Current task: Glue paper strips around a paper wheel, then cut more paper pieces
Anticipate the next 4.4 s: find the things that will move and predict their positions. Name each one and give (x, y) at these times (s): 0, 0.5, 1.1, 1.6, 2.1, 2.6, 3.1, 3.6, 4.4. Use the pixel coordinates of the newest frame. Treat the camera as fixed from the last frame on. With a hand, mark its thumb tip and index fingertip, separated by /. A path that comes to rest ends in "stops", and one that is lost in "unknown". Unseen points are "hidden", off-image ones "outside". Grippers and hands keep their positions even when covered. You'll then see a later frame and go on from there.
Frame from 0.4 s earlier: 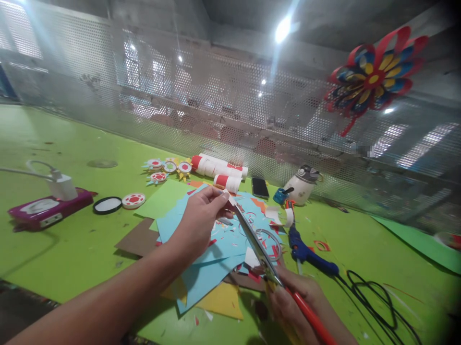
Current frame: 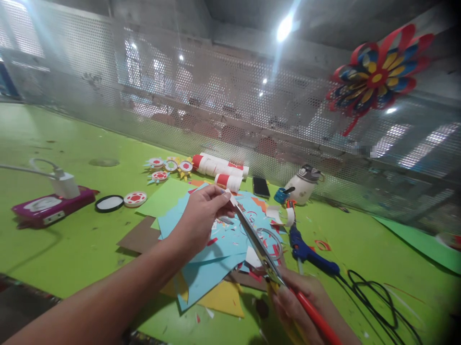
red-handled scissors: (272, 271) (273, 273) (272, 273) (269, 290) (273, 271) stops
right hand: (275, 287)/(251, 285) (277, 289)/(253, 285) (273, 290)/(275, 319) (272, 315)/(244, 294) (274, 283)/(253, 275) (274, 285)/(255, 283) (270, 286)/(253, 282) (270, 287)/(252, 277) (266, 285)/(248, 278)

